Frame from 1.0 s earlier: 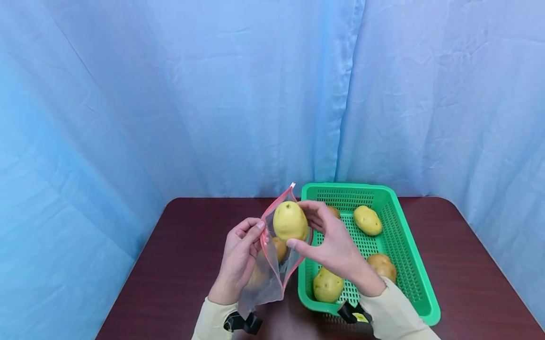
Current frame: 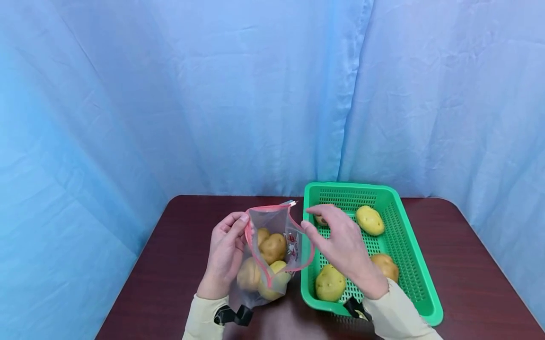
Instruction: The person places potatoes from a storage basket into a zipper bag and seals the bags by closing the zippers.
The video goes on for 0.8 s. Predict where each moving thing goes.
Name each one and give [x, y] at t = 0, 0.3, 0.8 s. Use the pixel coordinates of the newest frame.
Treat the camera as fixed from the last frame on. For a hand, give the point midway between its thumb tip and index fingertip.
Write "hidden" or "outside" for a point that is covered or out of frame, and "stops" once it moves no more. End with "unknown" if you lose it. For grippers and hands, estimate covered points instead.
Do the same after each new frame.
left hand: [252, 217] [252, 218] [262, 225]
right hand: [306, 219] [311, 238] [303, 235]

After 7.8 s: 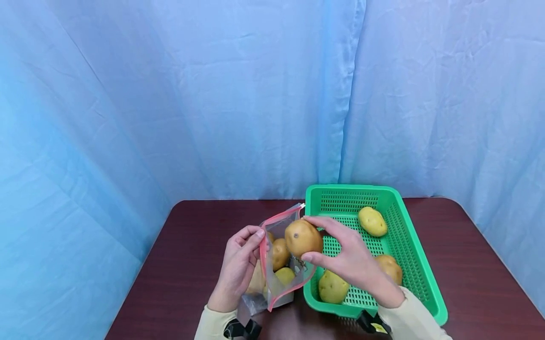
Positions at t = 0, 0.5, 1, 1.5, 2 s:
brown potato: [303, 239] [291, 247] [287, 251] [280, 263] [280, 263]
right hand: [308, 236] [294, 245] [290, 251] [298, 247] [321, 241]

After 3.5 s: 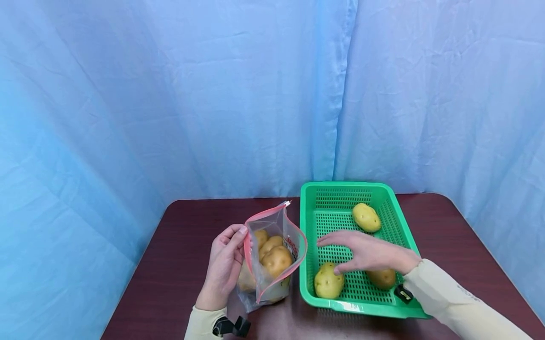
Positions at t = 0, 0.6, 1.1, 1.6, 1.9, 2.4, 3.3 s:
round yellow potato: [329, 281] [329, 281] [329, 282] [330, 282] [330, 281] [328, 266] hidden
right hand: [328, 257] [328, 269] [328, 275] [330, 279] [331, 280] [330, 264] unknown

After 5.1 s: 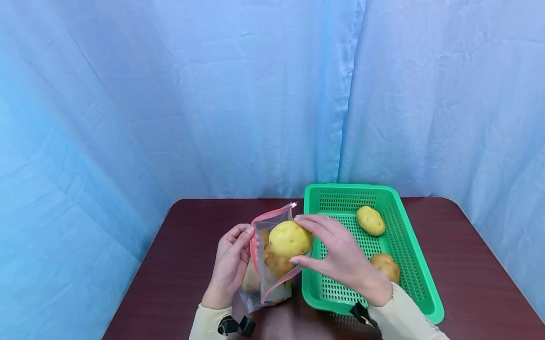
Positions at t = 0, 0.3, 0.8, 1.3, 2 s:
round yellow potato: [290, 240] [281, 240] [274, 240] [257, 240] [257, 240]
left hand: [258, 228] [257, 225] [250, 221] [245, 217] [250, 229]
right hand: [297, 240] [287, 241] [284, 234] [306, 234] [311, 230]

